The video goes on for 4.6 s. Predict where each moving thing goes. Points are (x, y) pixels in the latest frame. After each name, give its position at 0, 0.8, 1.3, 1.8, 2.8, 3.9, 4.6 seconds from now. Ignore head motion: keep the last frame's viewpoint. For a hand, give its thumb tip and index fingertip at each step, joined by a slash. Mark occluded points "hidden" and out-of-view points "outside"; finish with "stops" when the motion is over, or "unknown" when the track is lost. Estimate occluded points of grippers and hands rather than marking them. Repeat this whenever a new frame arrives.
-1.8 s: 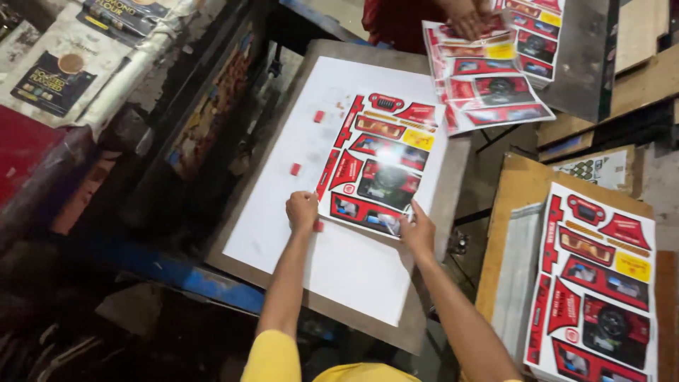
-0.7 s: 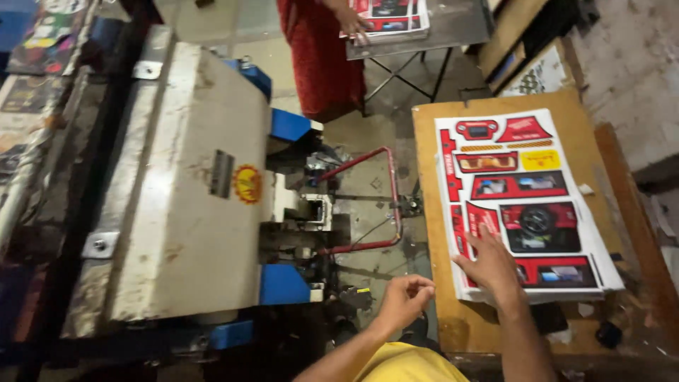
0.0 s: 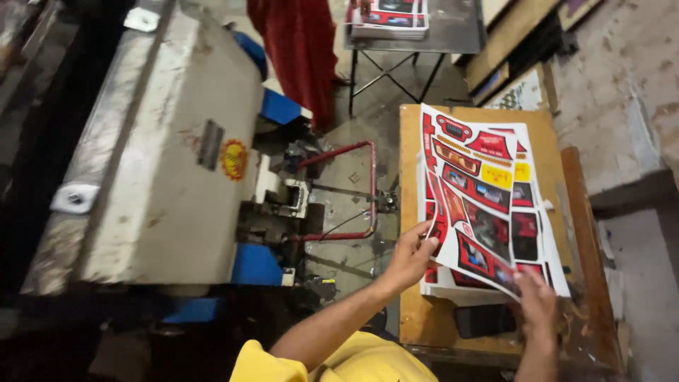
red toy car sticker sheet: (475, 202) (266, 158) outside stops
red toy car sticker sheet: (520, 202) (520, 202) (520, 202) (492, 204) (376, 149) hidden hidden
red toy car sticker sheet: hidden hidden hidden hidden (474, 198) (474, 198) (486, 206)
left hand: (434, 238)/(442, 228) (205, 200)/(209, 205) (192, 213)/(201, 214) (424, 272)/(425, 263) (305, 209)/(312, 213) (286, 240)/(291, 243) (443, 257)/(447, 263)
right hand: (517, 275)/(521, 266) (281, 198)/(285, 177) (380, 212)/(387, 193) (433, 251)/(447, 230) (410, 211)/(406, 193) (422, 247)/(444, 217) (466, 256)/(473, 231)

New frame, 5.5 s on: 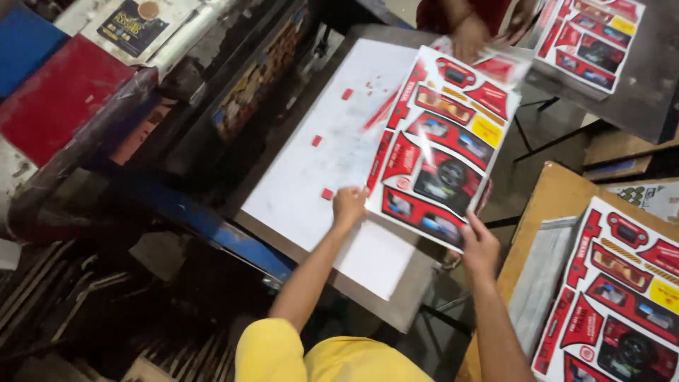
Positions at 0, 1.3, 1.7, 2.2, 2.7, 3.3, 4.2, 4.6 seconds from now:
red toy car sticker sheet: (443, 149) hidden hidden (592, 54) stops
red toy car sticker sheet: (621, 313) (661, 344) (646, 327) (515, 212) (382, 148) (578, 47) stops
red toy car sticker sheet: hidden hidden hidden (607, 314) (607, 314) (607, 314) (618, 314) (537, 263)
left hand: (367, 189)/(364, 197) (527, 369)/(532, 374) (570, 358)/(575, 359) (453, 261)/(458, 252) (322, 168)/(321, 175) (368, 243)/(373, 245) (570, 360)/(574, 367) (509, 297)/(516, 298)
right hand: (465, 226)/(468, 212) (547, 348)/(564, 332) outside (545, 311)/(538, 294) (399, 210)/(407, 195) (540, 326)/(564, 312) outside (563, 338)/(550, 335)

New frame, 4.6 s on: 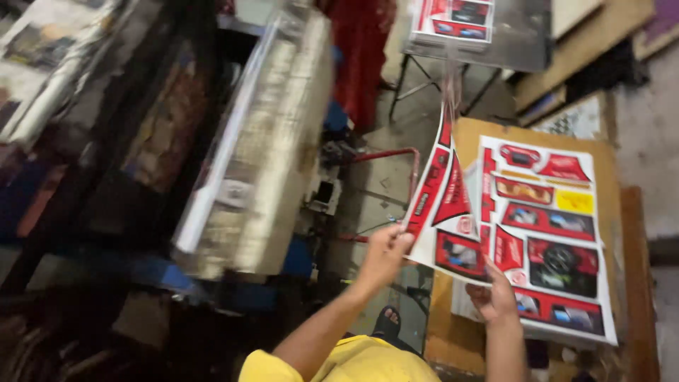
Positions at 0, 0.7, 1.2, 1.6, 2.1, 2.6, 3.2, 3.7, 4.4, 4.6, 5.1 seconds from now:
red toy car sticker sheet: (446, 202) (315, 156) (449, 22) stops
red toy car sticker sheet: (544, 233) (544, 233) (544, 233) (544, 233) (546, 233) (417, 154) (312, 144) hidden hidden hidden (446, 19)
red toy car sticker sheet: hidden hidden hidden hidden hidden (539, 216) (539, 216) (539, 216) (542, 225) (538, 232) (386, 146)
left hand: (409, 235)/(418, 235) (247, 188)/(246, 193) (267, 218)/(277, 219) (473, 303)/(474, 307) (513, 283)/(510, 292) (354, 213)/(360, 216) (252, 178)/(244, 185) (283, 227)/(291, 228) (495, 271)/(503, 291) (520, 279)/(520, 282) (335, 209)/(340, 220)
right hand: (490, 261)/(479, 262) (324, 198)/(326, 178) (466, 244)/(482, 223) (483, 278)/(495, 255) (561, 304)/(571, 289) (460, 222)/(455, 205) (321, 188)/(323, 170) (471, 243)/(486, 220) (517, 269)/(523, 249) (586, 316)/(614, 306) (438, 213)/(437, 194)

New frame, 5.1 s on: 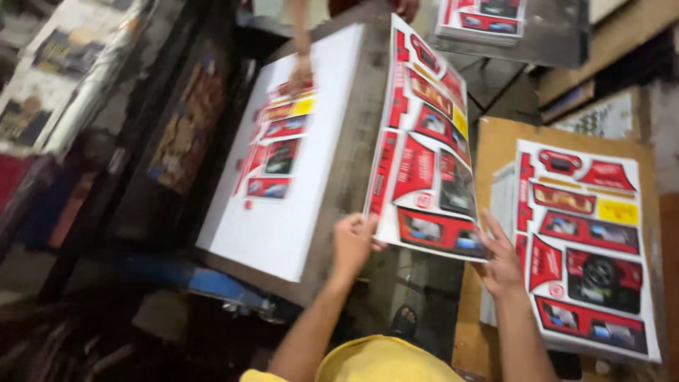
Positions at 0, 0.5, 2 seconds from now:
red toy car sticker sheet: (426, 149) (350, 143) hidden
left hand: (375, 216)/(378, 228) (282, 171)/(280, 178) (552, 290)/(554, 298)
right hand: (484, 234)/(483, 211) (360, 193)/(367, 175) (633, 339)/(661, 337)

